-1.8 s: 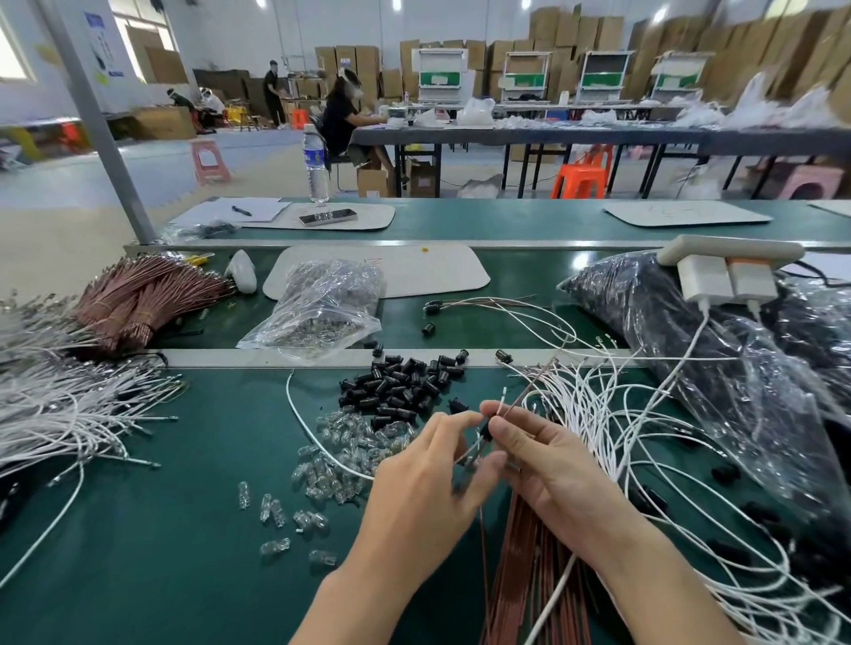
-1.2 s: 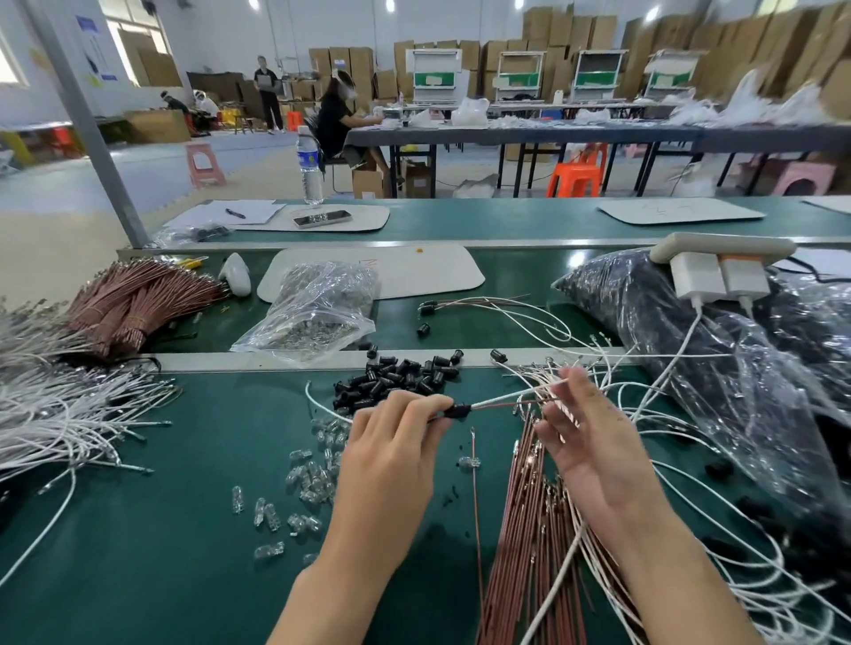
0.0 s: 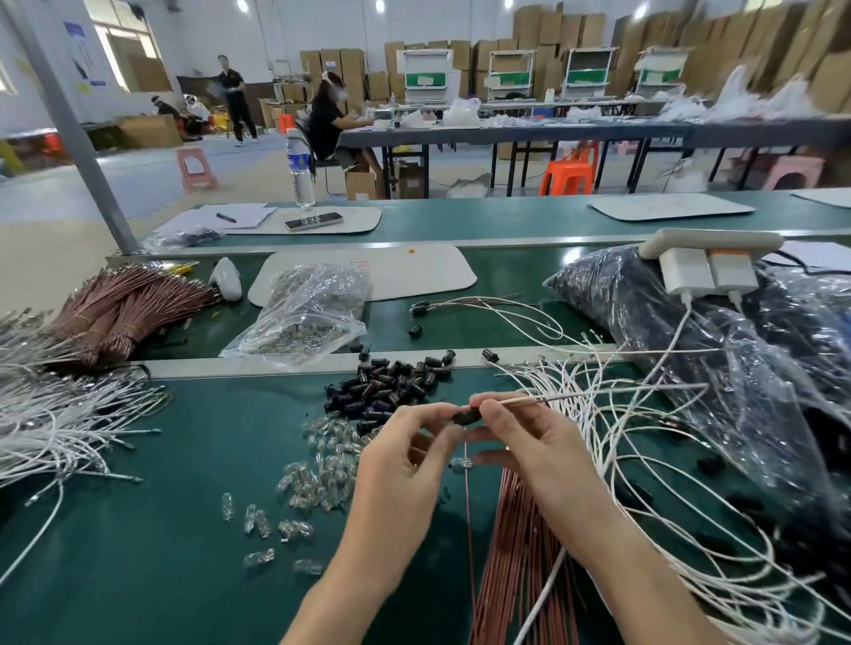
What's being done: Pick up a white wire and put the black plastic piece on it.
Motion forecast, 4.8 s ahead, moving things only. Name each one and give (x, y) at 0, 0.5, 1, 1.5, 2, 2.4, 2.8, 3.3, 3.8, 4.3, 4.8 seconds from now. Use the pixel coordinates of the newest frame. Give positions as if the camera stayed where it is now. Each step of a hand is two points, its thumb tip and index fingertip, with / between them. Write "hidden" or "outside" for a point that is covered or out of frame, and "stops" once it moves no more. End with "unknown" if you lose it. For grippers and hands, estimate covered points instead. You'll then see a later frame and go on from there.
black plastic socket: (467, 416) (481, 408) (495, 407) (499, 405) (501, 407) (501, 408) (508, 404) (504, 405) (502, 408) (509, 411) (527, 406)
white wire: (592, 391) (594, 388) (598, 387) (587, 327) (587, 326) (587, 325) (592, 323) (590, 323) (590, 324) (594, 332) (609, 332)
copper-brown wire: (545, 398) (542, 397) (559, 393) (569, 393) (557, 381) (559, 379) (565, 376) (562, 377) (563, 379) (565, 395) (570, 398)
left hand: (456, 429)/(464, 414) (447, 427)/(453, 430) (453, 423)/(462, 432) (439, 412)/(449, 437) (448, 421)/(455, 445) (450, 423)/(457, 451) (436, 415)/(457, 428) (451, 427)/(460, 439) (447, 427)/(457, 444) (449, 421)/(462, 439) (379, 430)/(377, 422)
right hand: (488, 401)/(468, 393) (502, 392)/(481, 386) (474, 411)/(478, 395) (477, 415)/(482, 384) (474, 418)/(478, 392) (471, 420)/(474, 393) (481, 416)/(483, 389) (475, 417)/(480, 390) (473, 420)/(479, 391) (462, 423)/(447, 421) (483, 408)/(465, 418)

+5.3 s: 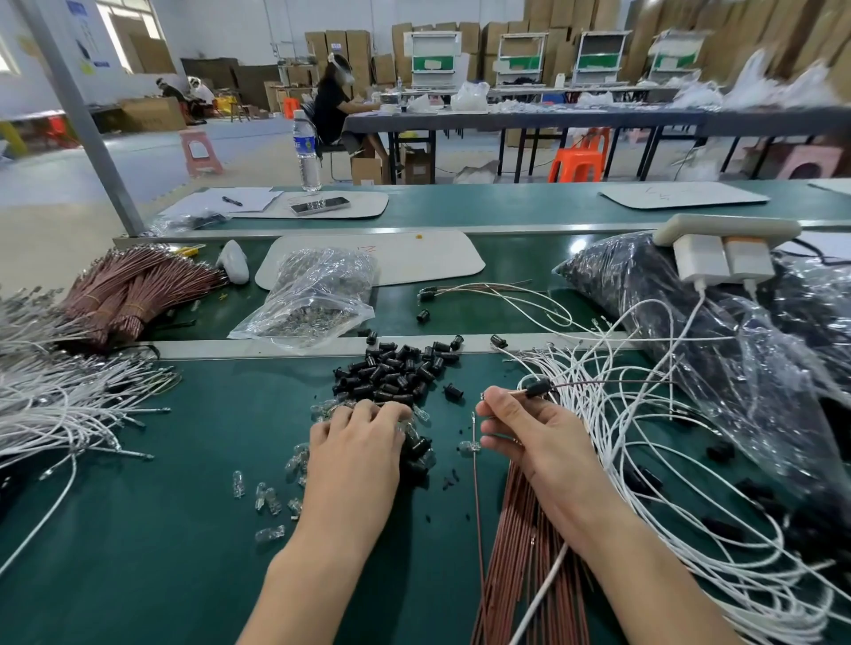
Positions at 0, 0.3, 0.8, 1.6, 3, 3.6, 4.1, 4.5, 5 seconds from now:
black plastic socket: (539, 388) (540, 389) (529, 392) (527, 393) (522, 400) (509, 391) (516, 391) (505, 388) (483, 395)
white wire: (628, 313) (630, 317) (617, 316) (614, 317) (606, 319) (586, 316) (591, 316) (583, 319) (559, 323)
copper-brown wire: (585, 382) (584, 388) (579, 392) (577, 394) (569, 392) (550, 377) (557, 378) (546, 379) (531, 383)
clear plastic insert: hidden hidden (458, 394) (467, 400) (464, 408) (458, 416) stops
left hand: (400, 419)/(406, 399) (396, 411)/(400, 398) (445, 398)/(453, 375) (464, 410)/(467, 391) (469, 425)/(470, 388) (464, 424)/(463, 407) stops
right hand: (492, 389)/(473, 400) (497, 388)/(478, 396) (487, 394)/(469, 403) (485, 393)/(468, 403) (475, 400)/(456, 407) (477, 401)/(460, 407) (478, 399)/(463, 408) (482, 387)/(455, 392) (495, 386)/(466, 390)

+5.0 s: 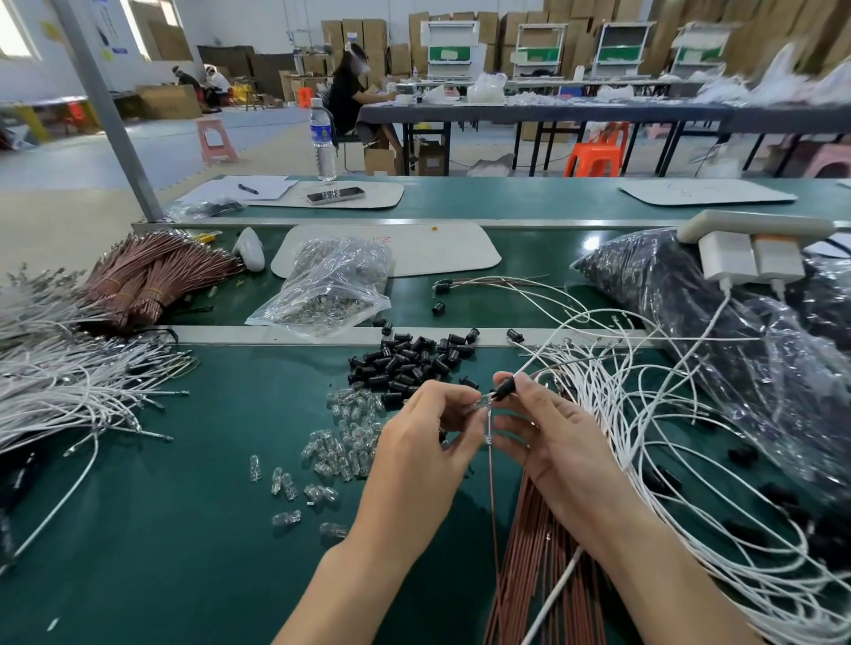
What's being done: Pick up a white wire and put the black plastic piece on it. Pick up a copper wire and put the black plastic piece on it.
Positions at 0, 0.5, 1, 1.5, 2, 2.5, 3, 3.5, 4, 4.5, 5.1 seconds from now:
black plastic socket: (504, 388) (488, 401) (456, 406) (448, 407) (446, 401) (440, 411) (416, 387) (275, 335) (104, 193) (277, 243) (401, 278)
white wire: (585, 318) (583, 318) (600, 346) (607, 352) (601, 358) (606, 374) (585, 368) (476, 300) (282, 239) (480, 199) (544, 266)
copper-brown wire: (553, 378) (556, 393) (564, 393) (560, 390) (556, 391) (550, 406) (526, 393) (384, 325) (223, 217) (336, 266) (467, 281)
left hand: (481, 417)/(478, 401) (477, 416)/(483, 395) (481, 407)/(474, 404) (461, 397)/(464, 410) (470, 400)/(462, 402) (461, 405)/(452, 435) (443, 378)/(452, 395) (302, 335)/(320, 330) (73, 129)/(82, 132) (186, 274)/(209, 283) (432, 286)/(429, 284)
right hand: (517, 379)/(487, 382) (503, 390)/(476, 400) (488, 392)/(478, 387) (505, 395)/(485, 399) (505, 385)/(486, 388) (476, 410)/(486, 409) (501, 386)/(498, 378) (538, 282)/(512, 277) (471, 311)/(450, 316) (579, 217)/(550, 219) (579, 291)/(569, 277)

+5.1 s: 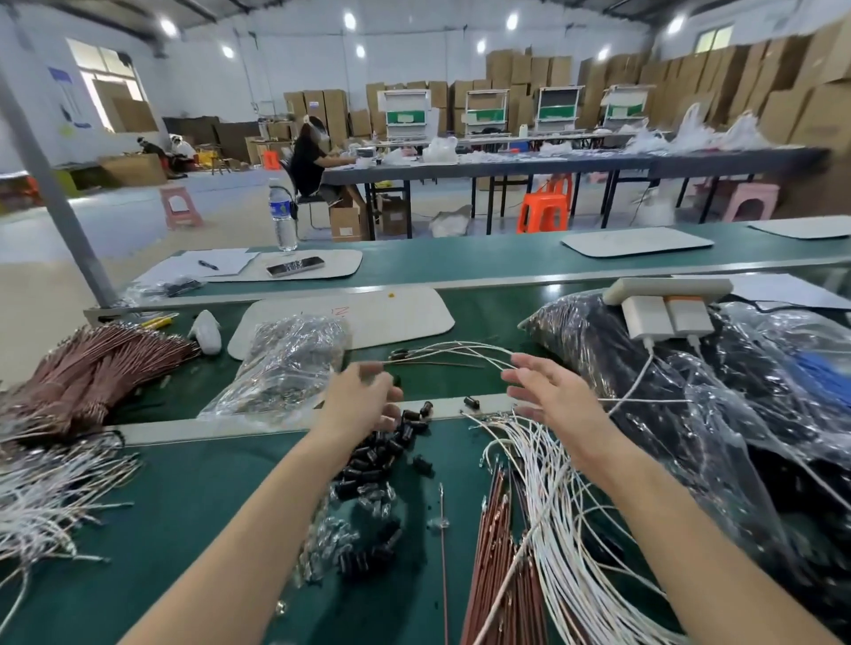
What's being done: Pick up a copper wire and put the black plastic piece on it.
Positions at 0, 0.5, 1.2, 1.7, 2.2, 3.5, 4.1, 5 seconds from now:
white wire: (485, 348) (475, 363) stops
copper-brown wire: (443, 559) (441, 507) (333, 461) (299, 459) (393, 493) (393, 526) (388, 567) (343, 535)
black plastic socket: (423, 467) (423, 467) (421, 472) (427, 485) (432, 508) (422, 516) (415, 529) (457, 493)
left hand: (383, 376)/(381, 371) (443, 554)/(434, 532) (280, 461)/(284, 450) (306, 479)/(321, 471) (405, 519)/(409, 501) (413, 525)/(419, 521) (407, 525)/(408, 539) (323, 488)/(337, 469)
right hand: (519, 371)/(510, 357) (502, 442)/(488, 424) (427, 468)/(427, 437) (424, 501)/(416, 477) (428, 523)/(432, 500) (425, 538)/(415, 520) (414, 545)/(409, 522) (468, 490)/(452, 479)

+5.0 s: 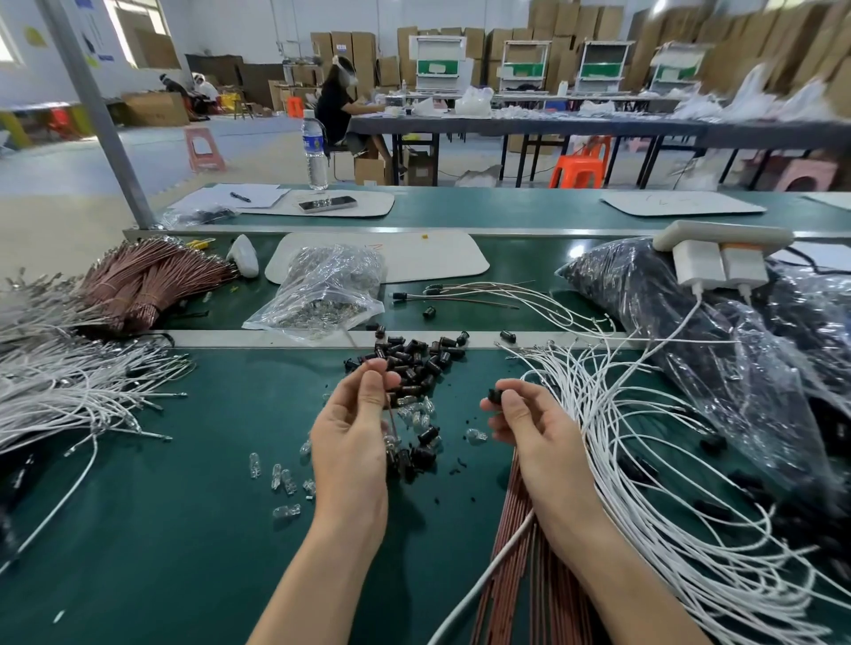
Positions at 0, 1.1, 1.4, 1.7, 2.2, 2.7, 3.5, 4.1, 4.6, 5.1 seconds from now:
copper-brown wire: (391, 415) (406, 381) (412, 384) (414, 385) (415, 387) (410, 391) (450, 394) (511, 383) (592, 351) (718, 364)
black plastic socket: (496, 396) (531, 383) (535, 388) (525, 389) (520, 385) (512, 384) (490, 391) (493, 389) (553, 368) (634, 374)
left hand: (374, 372)/(385, 360) (378, 377)/(381, 374) (384, 378)/(386, 374) (386, 378)/(388, 374) (389, 379)/(392, 377) (391, 380)/(400, 381) (427, 386)/(436, 391) (458, 398)/(465, 396) (472, 408)/(476, 410) (547, 391)/(532, 424)
right hand: (508, 394)/(493, 382) (542, 382)/(524, 365) (550, 378)/(522, 375) (543, 374)/(519, 377) (539, 375)/(518, 378) (526, 379)/(524, 382) (501, 396)/(501, 379) (503, 394)/(498, 374) (561, 371)/(557, 350) (640, 372)/(644, 355)

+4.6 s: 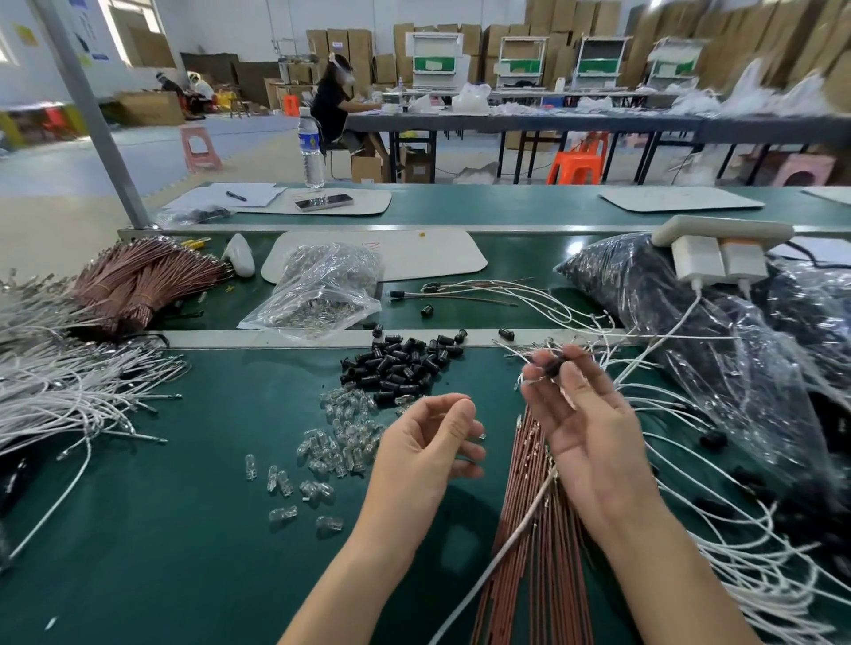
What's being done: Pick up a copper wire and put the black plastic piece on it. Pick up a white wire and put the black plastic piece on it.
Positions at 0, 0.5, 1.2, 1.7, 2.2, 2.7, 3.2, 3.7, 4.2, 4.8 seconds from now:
copper-brown wire: (592, 348) (719, 361) (667, 350) (626, 361) (619, 355) (605, 354) (591, 358) (563, 402) (589, 407) (590, 411)
black plastic socket: (553, 366) (635, 372) (605, 369) (562, 379) (561, 372) (543, 376) (530, 382) (484, 401) (478, 406) (478, 410)
white wire: hidden (557, 414) (481, 398) (370, 428) (367, 426) (369, 433) (369, 433) (358, 438) stops
left hand: (471, 407)/(475, 409) (547, 390)/(532, 422) (380, 300)/(388, 319) (440, 414)/(443, 394) (465, 415)/(472, 397) (477, 420)/(477, 417) (476, 418)/(476, 416) (475, 416)/(476, 400) (464, 407)/(467, 395) (463, 410)/(466, 401)
right hand: (561, 369)/(557, 348) (641, 369)/(645, 352) (611, 369)/(612, 351) (569, 372)/(562, 357) (567, 378)/(560, 350) (552, 379)/(539, 356) (537, 387)/(525, 367) (494, 397)/(488, 384) (501, 403)/(488, 403) (495, 402)/(488, 399)

